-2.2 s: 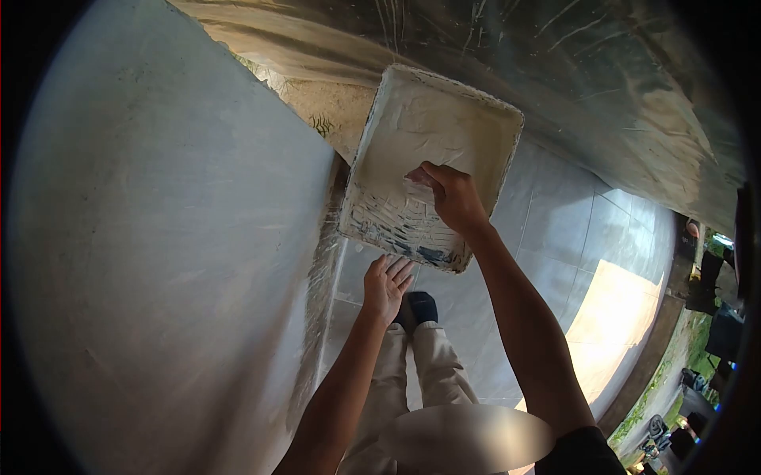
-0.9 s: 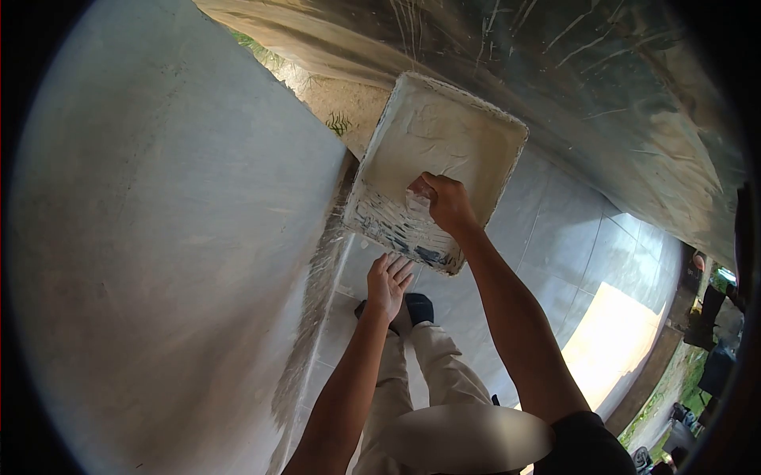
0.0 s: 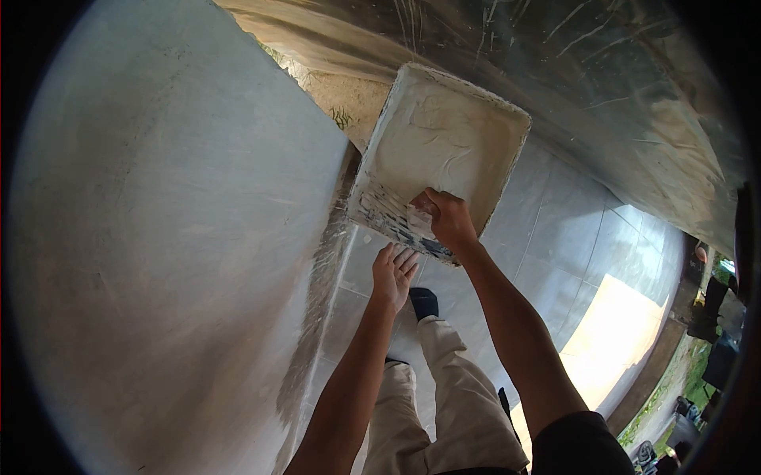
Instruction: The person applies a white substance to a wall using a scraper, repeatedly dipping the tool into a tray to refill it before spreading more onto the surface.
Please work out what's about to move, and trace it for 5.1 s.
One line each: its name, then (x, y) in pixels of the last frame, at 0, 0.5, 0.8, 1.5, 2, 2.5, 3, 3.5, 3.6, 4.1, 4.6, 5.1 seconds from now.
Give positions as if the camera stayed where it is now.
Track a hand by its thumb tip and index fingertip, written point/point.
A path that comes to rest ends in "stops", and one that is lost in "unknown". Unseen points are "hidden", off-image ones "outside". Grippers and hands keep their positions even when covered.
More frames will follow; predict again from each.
red plastic scraper: (422, 205) (420, 220) (425, 222) (412, 216) (408, 215) (419, 227) (411, 248) hidden hidden hidden hidden hidden
right hand: (435, 209)/(425, 194) (434, 215)/(424, 197) (437, 215)/(428, 195) (423, 210)/(414, 192) (420, 211)/(409, 192) (427, 225)/(423, 204) (435, 252)/(429, 232) unknown

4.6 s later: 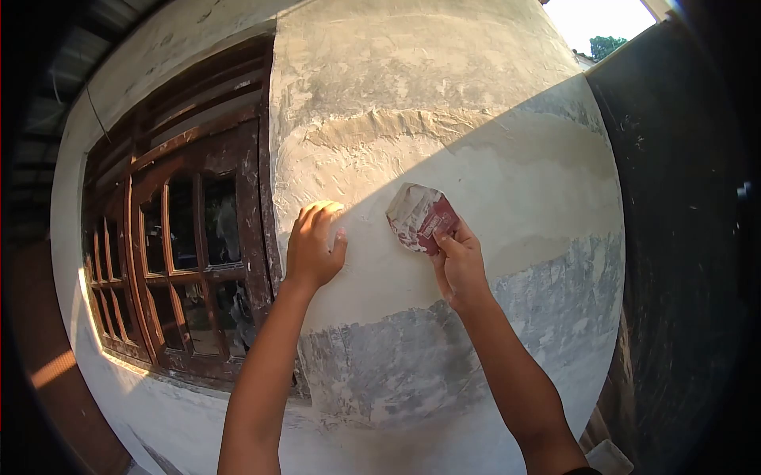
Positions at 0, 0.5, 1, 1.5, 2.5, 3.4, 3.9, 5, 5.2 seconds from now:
red plastic scraper: (421, 217) (289, 149) (296, 175) (323, 124) (319, 114) (313, 125) (347, 122) (328, 153) (327, 148)
left hand: (340, 232)/(337, 205) (296, 207)/(281, 177) (285, 208)/(267, 183) (289, 209)/(271, 184) (289, 211)/(274, 186) stops
right hand: (436, 228)/(431, 206) (315, 167)/(292, 141) (315, 193)/(298, 166) (328, 110)/(328, 82) (325, 105)/(325, 81) (323, 115)/(328, 91) (344, 112)/(352, 89) (340, 145)/(349, 128) (340, 141)/(349, 122)

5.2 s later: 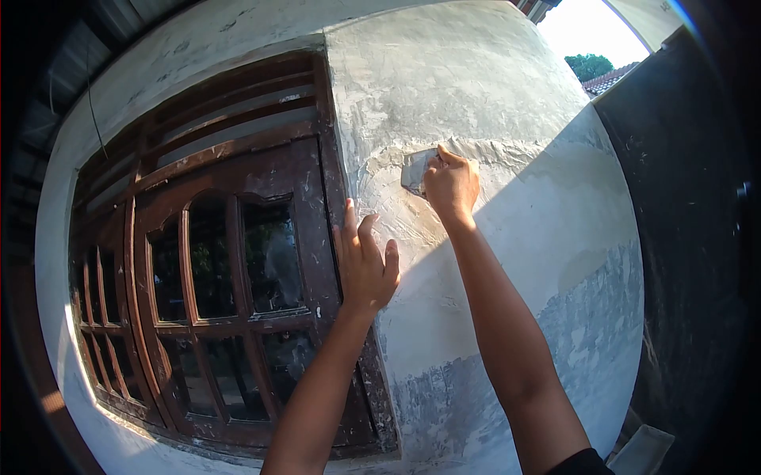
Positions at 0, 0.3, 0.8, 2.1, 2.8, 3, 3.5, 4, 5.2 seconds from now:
red plastic scraper: (416, 172) (420, 174) (412, 167) (412, 146) (392, 152) (434, 145) (487, 181) (597, 229) (684, 348)
left hand: (387, 243)/(372, 214) (391, 243)/(373, 214) (388, 244)/(372, 214) (384, 245)/(371, 214) (386, 245)/(371, 214) (386, 246)/(373, 214) (411, 243)/(409, 212) (570, 269)/(569, 246) (663, 356)/(665, 342)
right hand: (435, 166)/(439, 147) (438, 165)/(441, 147) (432, 159)/(435, 141) (423, 134)/(410, 108) (405, 138)/(410, 104) (446, 132)/(449, 111) (511, 170)/(508, 143) (614, 219)/(608, 200) (692, 345)/(699, 328)

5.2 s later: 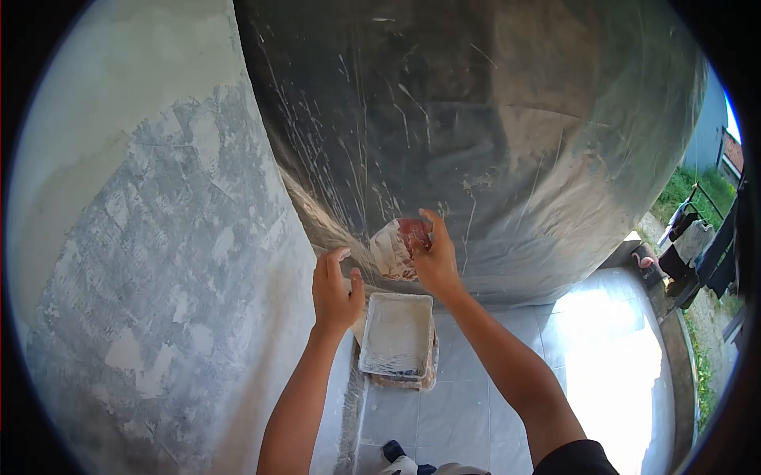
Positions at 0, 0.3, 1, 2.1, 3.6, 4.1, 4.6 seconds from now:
red plastic scraper: (397, 248) (391, 282) (397, 334) (421, 343) (424, 348) stops
left hand: (355, 272)/(347, 250) (357, 293)/(351, 276) (378, 351)/(373, 340) (391, 369)/(393, 376) stops
right hand: (416, 241)/(423, 212) (404, 275)/(405, 257) (403, 328)/(403, 318) (422, 347)/(422, 339) (425, 350)/(428, 346) stops

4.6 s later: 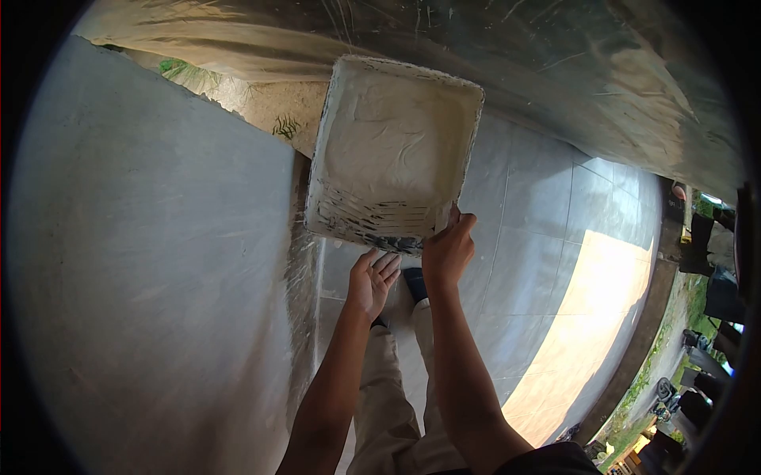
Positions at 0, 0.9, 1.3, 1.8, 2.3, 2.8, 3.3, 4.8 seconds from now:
red plastic scraper: (451, 218) (416, 185) (413, 187) (413, 190) (443, 213) (457, 227) (435, 211) (406, 228)
right hand: (446, 226)/(458, 221) (432, 180)/(419, 174) (427, 185)/(414, 171) (428, 188)/(417, 174) (452, 214)/(456, 202) (461, 235)/(467, 225) (453, 210)/(453, 198) (422, 222)/(405, 211)

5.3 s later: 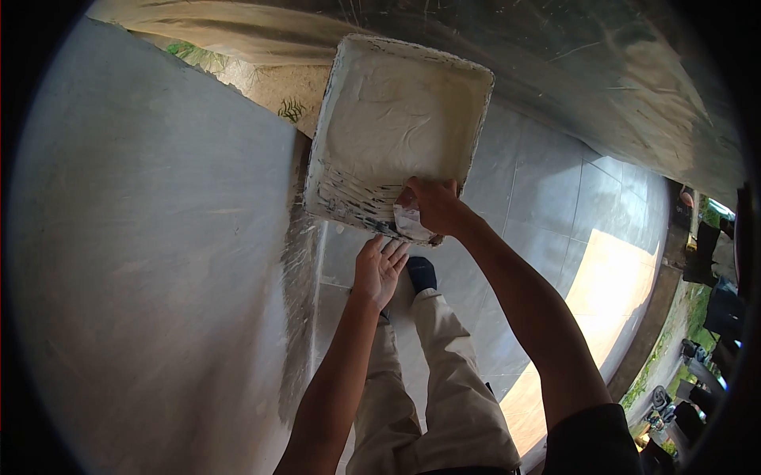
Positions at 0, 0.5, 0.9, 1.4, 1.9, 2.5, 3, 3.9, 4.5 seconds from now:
red plastic scraper: (408, 214) (411, 218) (417, 200) outside hidden hidden hidden hidden hidden
left hand: (379, 235)/(384, 233) (377, 233)/(379, 230) (349, 225)/(348, 221) unknown
right hand: (423, 209)/(409, 191) (424, 210)/(413, 194) (437, 182)/(431, 165) outside unknown

